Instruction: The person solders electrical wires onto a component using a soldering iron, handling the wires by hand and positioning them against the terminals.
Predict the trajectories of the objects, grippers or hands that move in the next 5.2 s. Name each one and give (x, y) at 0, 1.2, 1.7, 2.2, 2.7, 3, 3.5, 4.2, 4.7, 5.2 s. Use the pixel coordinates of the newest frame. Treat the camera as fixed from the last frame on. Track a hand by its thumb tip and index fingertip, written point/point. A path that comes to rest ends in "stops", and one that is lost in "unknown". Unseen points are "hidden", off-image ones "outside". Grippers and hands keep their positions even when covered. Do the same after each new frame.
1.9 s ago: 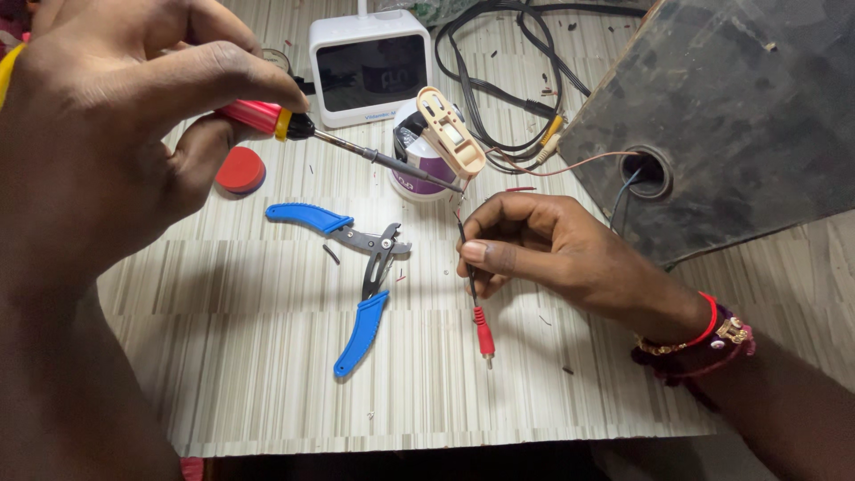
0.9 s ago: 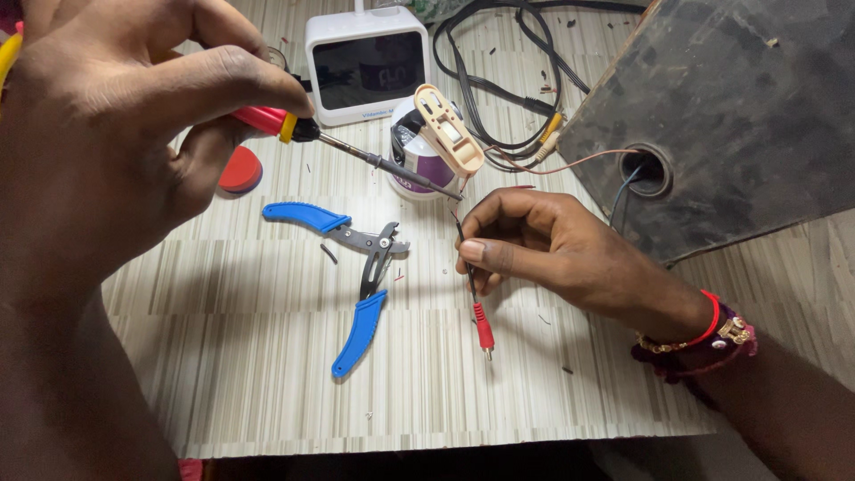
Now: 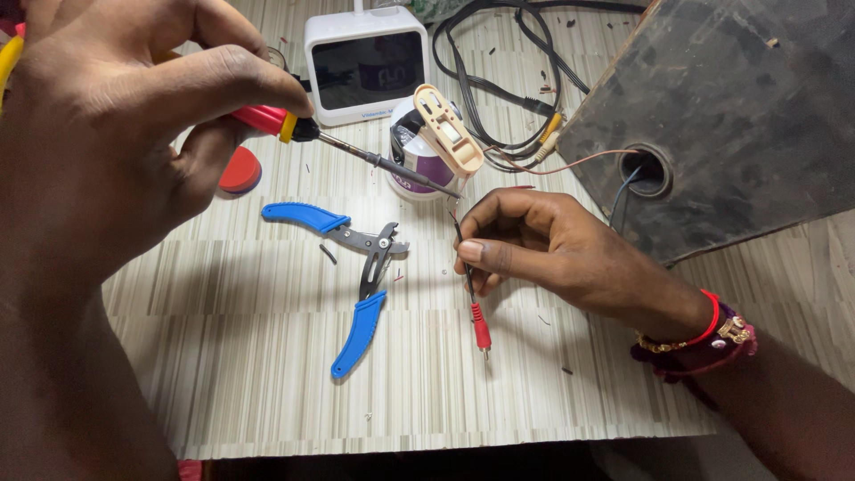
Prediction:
left hand: (255, 96)/(289, 104) (263, 101)/(290, 106) (258, 102)/(287, 104) (262, 104)/(293, 104) (255, 98)/(281, 96) (264, 98)/(288, 95) (263, 107)/(293, 104) (271, 103)/(286, 100) (261, 112)/(298, 104) (256, 96)/(275, 95)

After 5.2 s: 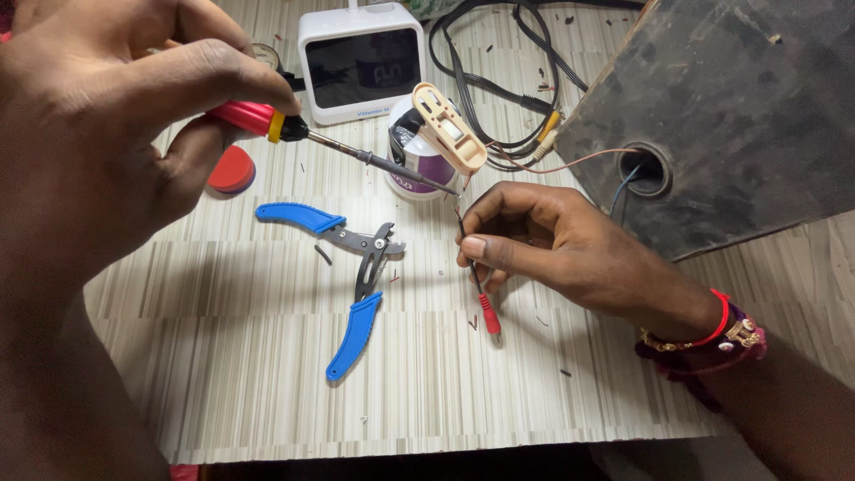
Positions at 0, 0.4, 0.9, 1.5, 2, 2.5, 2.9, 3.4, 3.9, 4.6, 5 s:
left hand: (248, 94)/(268, 93) (263, 94)/(275, 92) (262, 102)/(289, 95) (251, 98)/(278, 96) (257, 104)/(283, 100) (232, 93)/(264, 89) (239, 101)/(260, 93) (234, 99)/(255, 97) (240, 93)/(265, 91) (240, 100)/(258, 92) (240, 103)/(255, 91)

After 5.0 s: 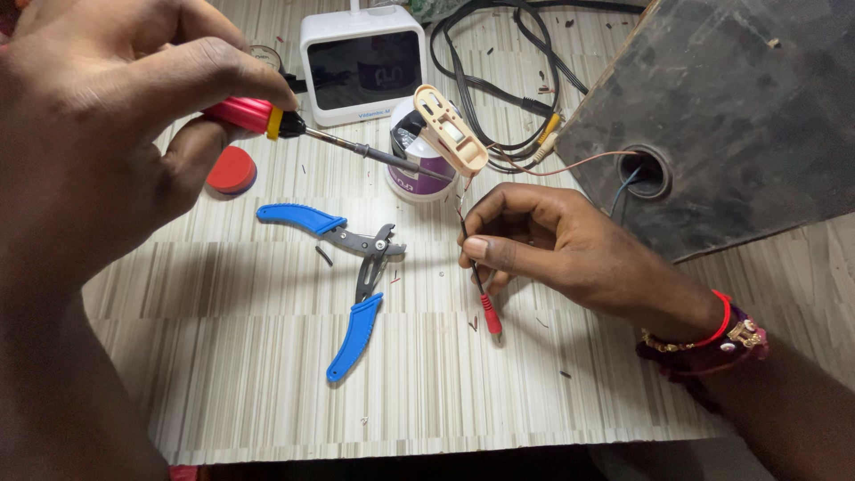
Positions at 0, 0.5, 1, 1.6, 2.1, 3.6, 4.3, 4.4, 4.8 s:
red and yellow soldering iron: (289, 126) (288, 127) (290, 125) (290, 125) (251, 105) (412, 96) (398, 82) stops
short black cable with red RCA plug: (482, 291) (483, 292) (484, 292) (483, 293) (481, 293) (516, 354) stops
thin red wire: (553, 171) (553, 171) (553, 171) (553, 171) (553, 171) (543, 176) (482, 187) (482, 190) (491, 219)
left hand: (246, 104)/(261, 93) (242, 103)/(267, 90) (246, 105)/(263, 91) (246, 98)/(268, 93) (209, 90)/(238, 67) (403, 139)/(405, 97) (394, 120)/(396, 92) (392, 122)/(390, 99) (393, 131)/(390, 100)
right hand: (479, 249)/(467, 248) (480, 250)/(468, 249) (481, 250)/(469, 247) (481, 251)/(467, 246) (480, 249)/(469, 247) (508, 176)/(505, 151) (511, 169)/(508, 159) (509, 173)/(507, 162) (516, 215)/(515, 203)

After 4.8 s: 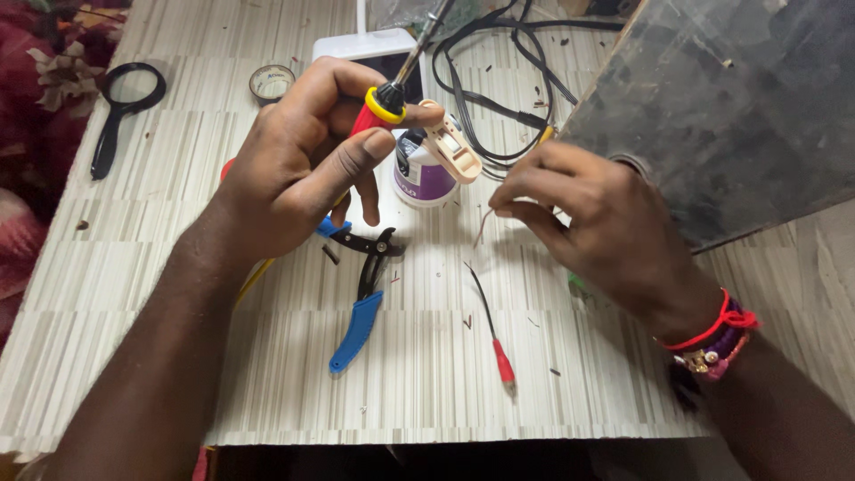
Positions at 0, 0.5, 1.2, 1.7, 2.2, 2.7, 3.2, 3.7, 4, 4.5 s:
red and yellow soldering iron: (389, 99) (382, 91) (384, 81) (388, 91) (369, 76) (372, 91) (377, 94) (373, 92) (384, 93) (385, 97)
thin red wire: (485, 222) (519, 222) stops
thin blue wire: (603, 197) (603, 197) (603, 197) (554, 236) (616, 339) (496, 216) (470, 231) (484, 205) (479, 190) (479, 179)
left hand: (383, 138)/(382, 111) (380, 132)/(379, 94) (382, 124)/(380, 83) (384, 130)/(388, 87) (371, 121)/(361, 81) (370, 132)/(370, 89) (374, 133)/(372, 93) (374, 131)/(367, 90) (378, 131)/(376, 90) (382, 134)/(379, 98)
right hand: (505, 218)/(505, 206) (589, 148)/(576, 134) (631, 262)/(609, 254) (624, 270)/(610, 268) (578, 296)/(575, 273) (486, 234)/(503, 211) (492, 227)/(486, 212) (510, 201)/(502, 189) (505, 191)/(498, 173) (500, 187)/(500, 173)

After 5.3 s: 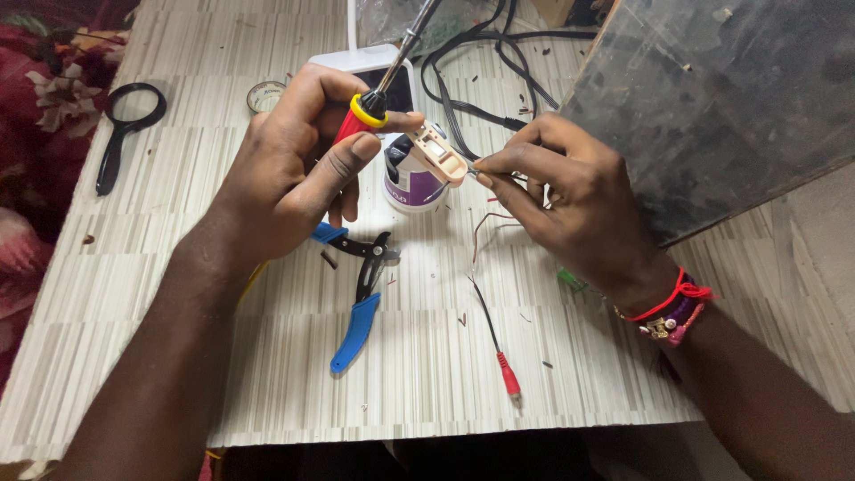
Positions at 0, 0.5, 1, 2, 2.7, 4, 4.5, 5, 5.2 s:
red and yellow soldering iron: (371, 106) (375, 115) (298, 88) (286, 85) (287, 82) (392, 167) (390, 178) (395, 193) (394, 193)
short black cable with red RCA plug: (497, 346) (497, 346) (497, 346) (497, 346) (481, 345) (419, 256) (412, 264) (402, 276) (404, 276)
thin blue wire: (470, 172) (486, 170) (534, 165) stops
left hand: (367, 139)/(364, 112) (372, 146)/(365, 119) (308, 126)/(285, 82) (302, 113)/(264, 79) (307, 110)/(268, 78) (425, 246)/(415, 178) (418, 259)/(411, 197) (408, 273)/(414, 196) (413, 270)/(403, 206)
right hand: (484, 182)/(485, 170) (485, 181)/(484, 158) (493, 179)/(499, 167) (481, 306)/(461, 286) (493, 303)/(481, 307) (454, 251)/(478, 234) (441, 252)/(423, 262) (429, 260)/(420, 253) (429, 263)/(422, 255)

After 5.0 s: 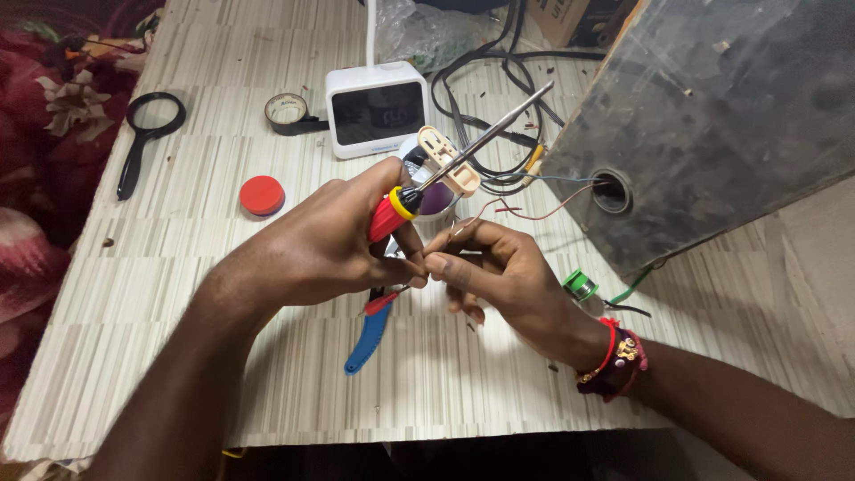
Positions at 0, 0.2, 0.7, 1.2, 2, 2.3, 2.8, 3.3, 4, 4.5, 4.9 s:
red and yellow soldering iron: (409, 199) (409, 199) (358, 158) (302, 136) (298, 119) (313, 115) (313, 120) (318, 121) (317, 123) (325, 128) (323, 130)
short black cable with red RCA plug: (414, 279) (415, 279) (402, 270) (390, 257) (383, 247) (378, 245) (376, 237) (374, 242) (374, 250) stops
left hand: (420, 276)/(427, 202) (424, 274)/(417, 212) (395, 222)/(353, 176) (258, 156)/(263, 115) (250, 92)/(264, 88) (266, 81)/(288, 83) (270, 108)/(281, 90) (280, 108)/(288, 99) (278, 96)/(286, 104) (284, 97)/(295, 110) (283, 96)/(296, 107)
right hand: (440, 264)/(429, 258) (439, 267)/(431, 260) (434, 256)/(422, 253) (431, 244)/(415, 241) (423, 240)/(410, 239) (418, 240)/(407, 243) (420, 240)/(407, 233) stops

